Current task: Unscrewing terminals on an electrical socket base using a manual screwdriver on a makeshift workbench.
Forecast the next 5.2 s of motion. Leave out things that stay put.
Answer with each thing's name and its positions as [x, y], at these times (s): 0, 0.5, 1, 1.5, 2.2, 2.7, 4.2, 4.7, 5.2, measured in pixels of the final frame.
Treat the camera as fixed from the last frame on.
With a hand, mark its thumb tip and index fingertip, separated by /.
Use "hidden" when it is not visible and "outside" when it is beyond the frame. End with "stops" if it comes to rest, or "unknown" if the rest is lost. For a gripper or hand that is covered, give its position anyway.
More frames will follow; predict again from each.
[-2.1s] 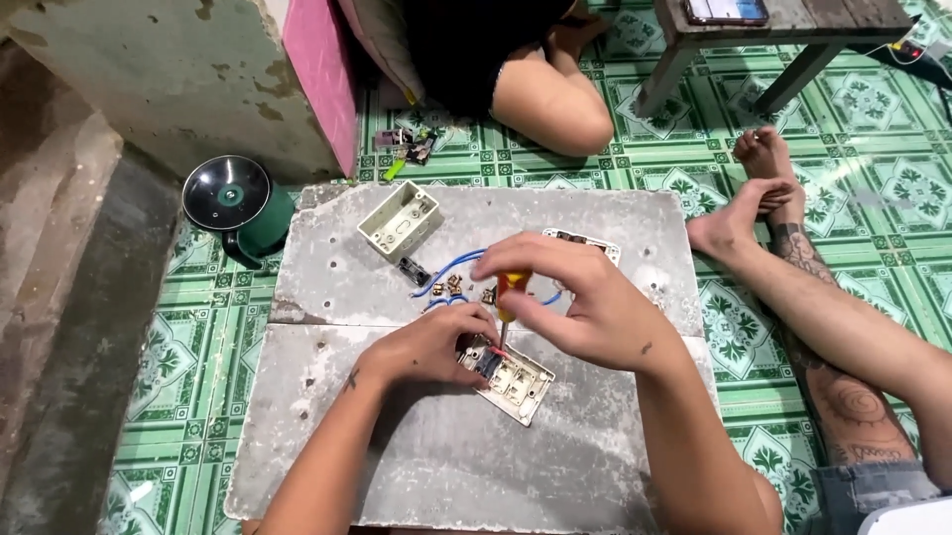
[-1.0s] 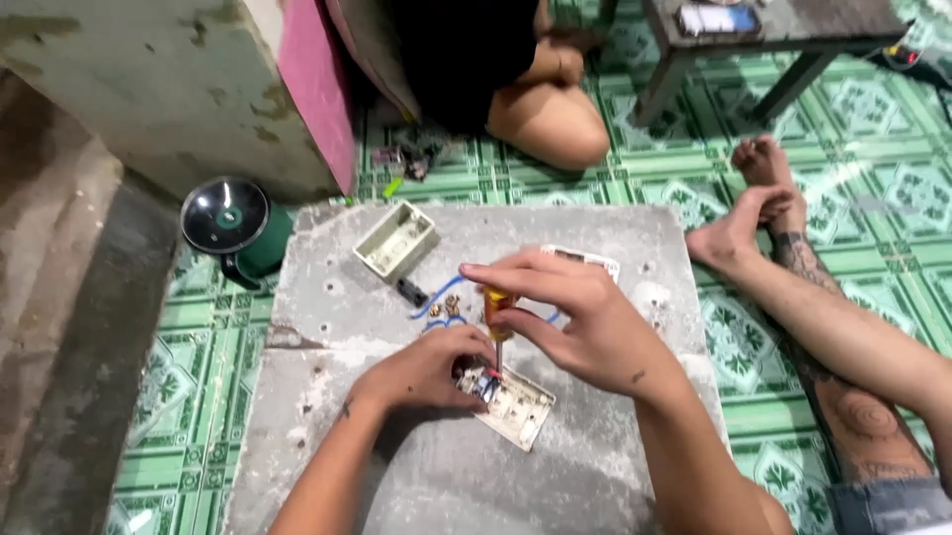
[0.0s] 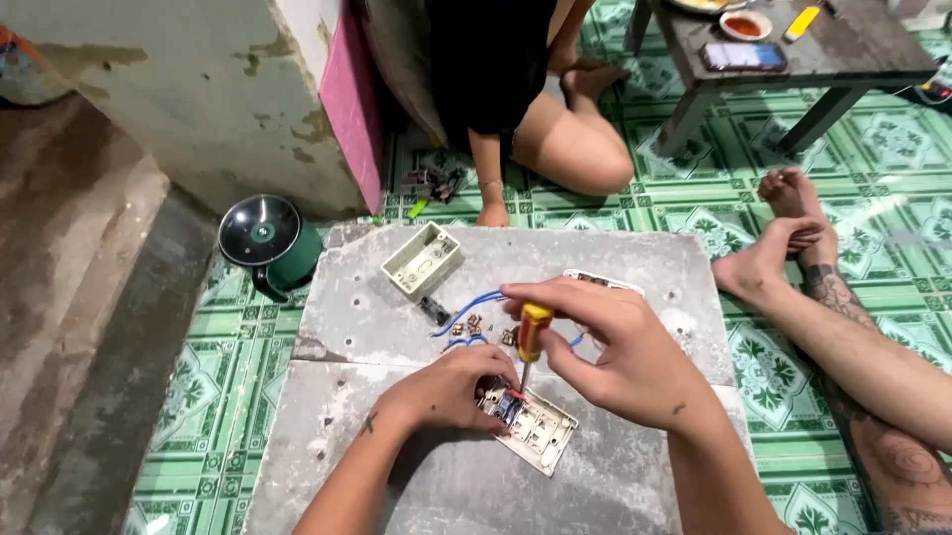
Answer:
yellow and red screwdriver: [531, 336] [591, 329] [589, 345] [599, 331] [611, 325] [612, 328] [566, 331] [614, 379] [614, 379]
cream socket base plate: [533, 428] [530, 422] [529, 421] [531, 417] [533, 419] [535, 416] [520, 413] stops
black socket module with red wire: [507, 407] [505, 404] [502, 402] [504, 400] [503, 399] [498, 397] [482, 348] [497, 349] [506, 366]
left hand: [496, 432]/[510, 394] [499, 428]/[510, 392] [499, 429]/[509, 391] [500, 428]/[508, 388] [495, 421]/[508, 387] [495, 418]/[504, 382] [491, 369]/[499, 335] [505, 379]/[506, 338] [513, 389]/[527, 346]
right hand: [553, 350]/[502, 295] [623, 353]/[626, 297] [605, 384]/[627, 332] [616, 349]/[663, 278] [642, 331]/[661, 274] [637, 333]/[661, 271] [589, 344]/[582, 321] [514, 353]/[513, 336] [525, 356]/[523, 328]

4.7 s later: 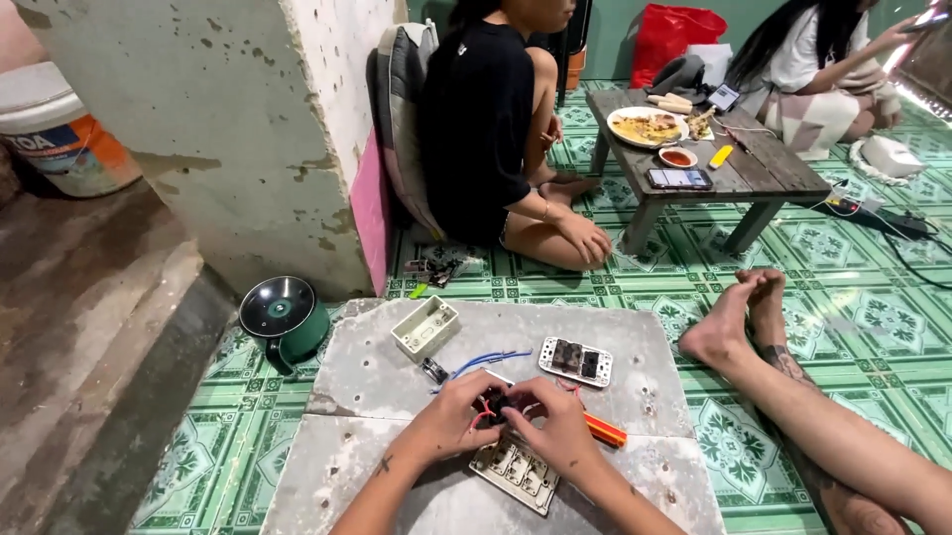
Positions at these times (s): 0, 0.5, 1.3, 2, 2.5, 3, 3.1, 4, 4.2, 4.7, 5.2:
black socket module with red wire: [495, 407] [503, 424] [509, 420] [506, 415] [509, 407] [511, 410] [511, 407] [472, 370] [462, 370] [453, 378] [466, 376]
left hand: [502, 432]/[503, 396] [509, 443]/[521, 402] [515, 438]/[511, 397] [510, 436]/[511, 397] [515, 429]/[512, 395] [519, 429]/[518, 388] [519, 424]/[518, 386] [468, 369]/[472, 353] [450, 363]/[465, 355] [448, 365]/[470, 360] [463, 370]/[473, 352]
right hand: [509, 414]/[508, 398] [519, 417]/[517, 393] [521, 415]/[518, 402] [523, 412]/[518, 403] [527, 408]/[520, 395] [523, 408]/[523, 390] [520, 406]/[521, 391] [501, 411]/[498, 398] [479, 418]/[482, 414] [483, 418]/[484, 418] [515, 430]/[508, 427]

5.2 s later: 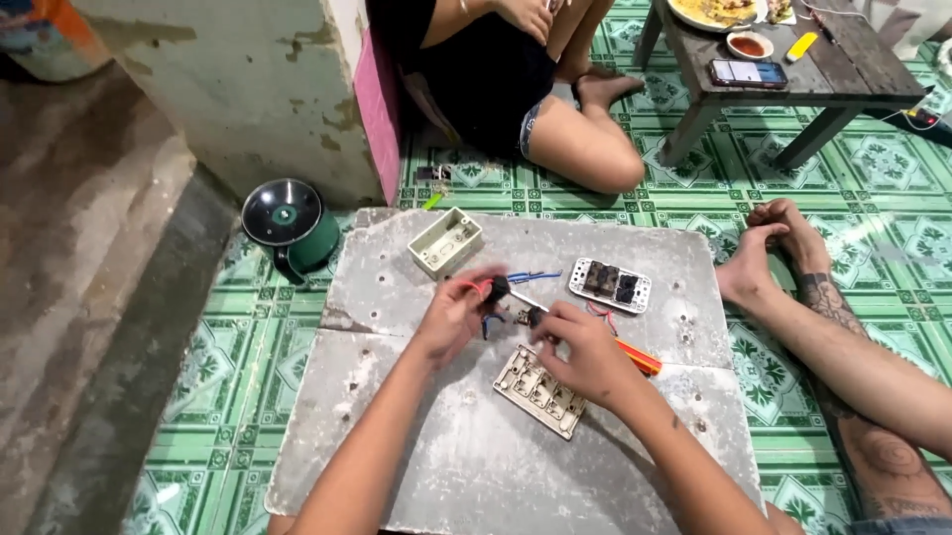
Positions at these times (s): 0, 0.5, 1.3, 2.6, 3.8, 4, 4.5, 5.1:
black socket module with red wire: [495, 291] [517, 321] [504, 328] [523, 340] [542, 337] [542, 336] [566, 330] [542, 349]
left hand: [492, 285]/[503, 266] [515, 319]/[523, 302] [497, 313]/[510, 303] [520, 338]/[525, 315] [517, 333]/[527, 302] [520, 338]/[530, 304] [509, 407]/[518, 343] [509, 393]/[518, 329]
right hand: [547, 348]/[539, 345] [583, 338]/[579, 337] [575, 345]/[565, 344] [563, 356]/[557, 346] [537, 354]/[544, 315] [536, 355]/[541, 311] [555, 357]/[562, 307] [545, 373]/[543, 328]

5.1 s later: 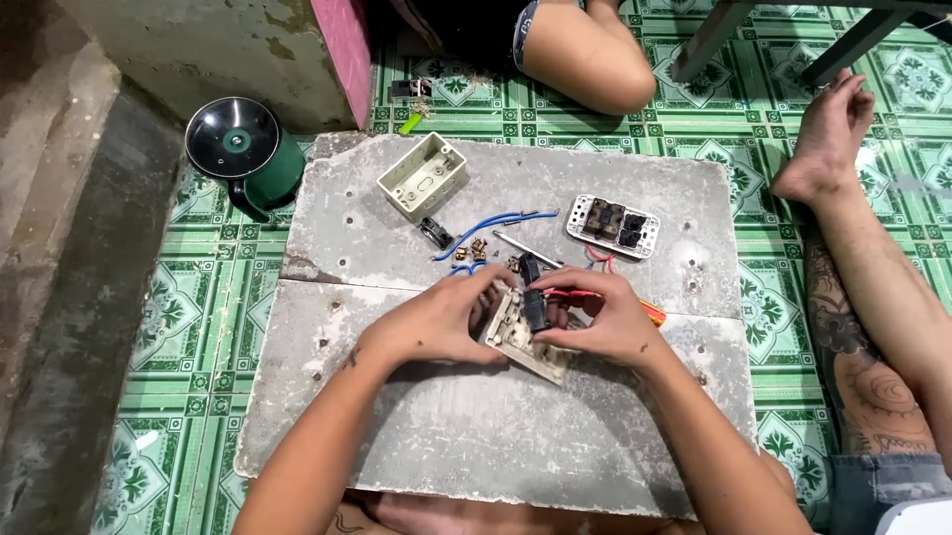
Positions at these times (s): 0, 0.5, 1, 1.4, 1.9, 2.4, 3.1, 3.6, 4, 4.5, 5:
cream socket base plate: [525, 337] [507, 307] [510, 310] [509, 312] [509, 310] [512, 310] [523, 329] [522, 350] [523, 343] stops
black socket module with red wire: [535, 309] [526, 312] [527, 312] [527, 313] [526, 312] [527, 311] [508, 329] [504, 346] [503, 338] stops
left hand: [498, 361]/[508, 284] [514, 347]/[502, 273] [510, 349]/[502, 275] [512, 352]/[508, 271] [513, 349]/[507, 272] [519, 348]/[511, 269] [506, 347]/[505, 309] [503, 376]/[508, 326] [498, 363]/[499, 317] [496, 357]/[497, 310] [495, 354]/[500, 308]
right hand: [538, 336]/[537, 286] [525, 338]/[528, 290] [524, 332]/[527, 290] [525, 333]/[531, 293] [527, 331]/[532, 291] [528, 329]/[533, 291] [537, 354]/[526, 291] [536, 293]/[541, 280] [536, 284]/[541, 282] [523, 320]/[518, 312] [525, 319]/[518, 313]

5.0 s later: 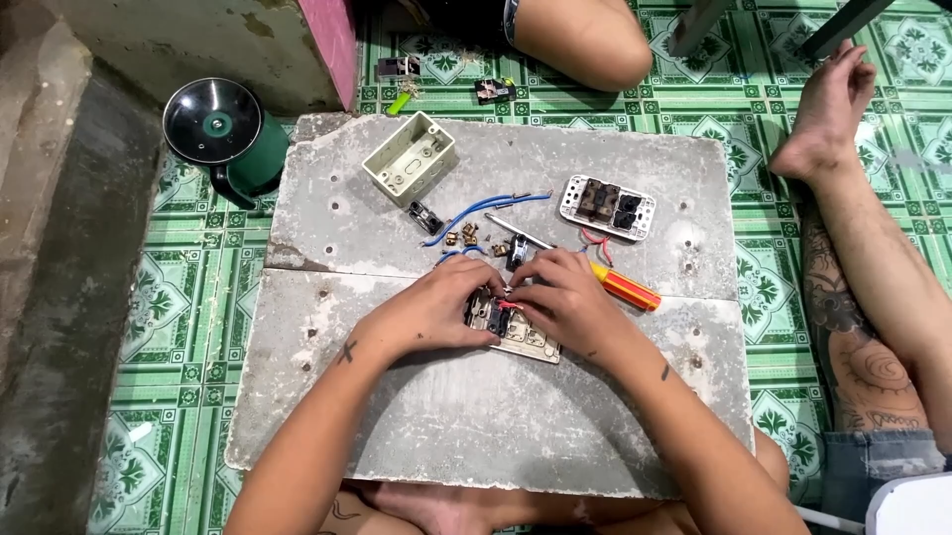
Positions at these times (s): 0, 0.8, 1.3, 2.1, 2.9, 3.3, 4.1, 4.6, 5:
yellow and red screwdriver: [604, 275] [604, 275] [604, 275] [604, 275] [586, 271] [621, 223] [592, 215] [546, 235] [544, 235]
right hand: [519, 305]/[512, 299] [517, 311]/[515, 306] [525, 307]/[519, 303] [521, 310]/[510, 303] [607, 298]/[605, 269] [632, 246]/[648, 213] [591, 224]/[601, 165] [545, 250]/[539, 213] [543, 248]/[536, 212]

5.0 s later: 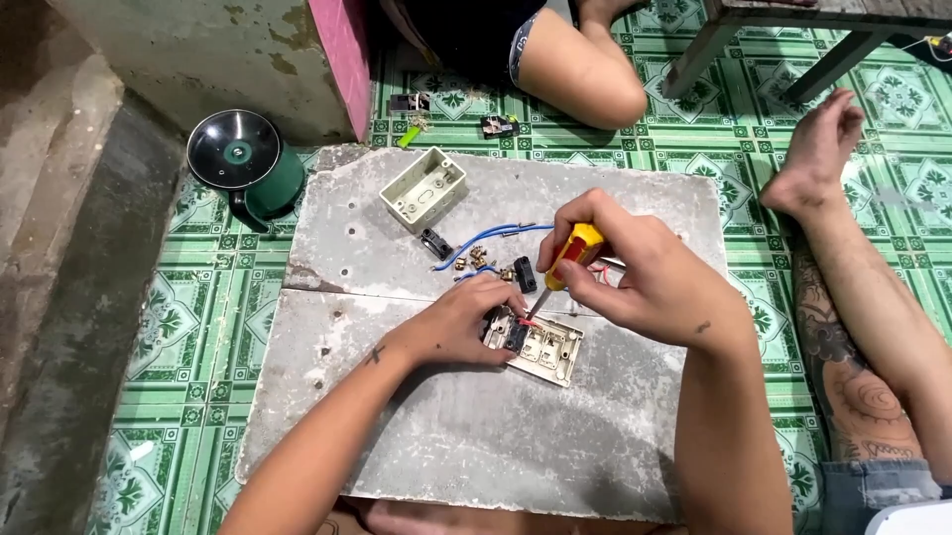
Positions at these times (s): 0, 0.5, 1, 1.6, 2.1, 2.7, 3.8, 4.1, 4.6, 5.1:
yellow and red screwdriver: [567, 263] [568, 263] [571, 270] [558, 275] [546, 288] [556, 284] [551, 281] [549, 295] [550, 284] [554, 291]
right hand: [564, 275]/[559, 242] [574, 272]/[544, 219] [578, 280]/[537, 225] [579, 291]/[522, 239] [548, 302]/[515, 257] [581, 296]/[530, 246] [544, 306]/[518, 258] [541, 322]/[515, 280] [568, 300]/[513, 251] [546, 316]/[510, 261]

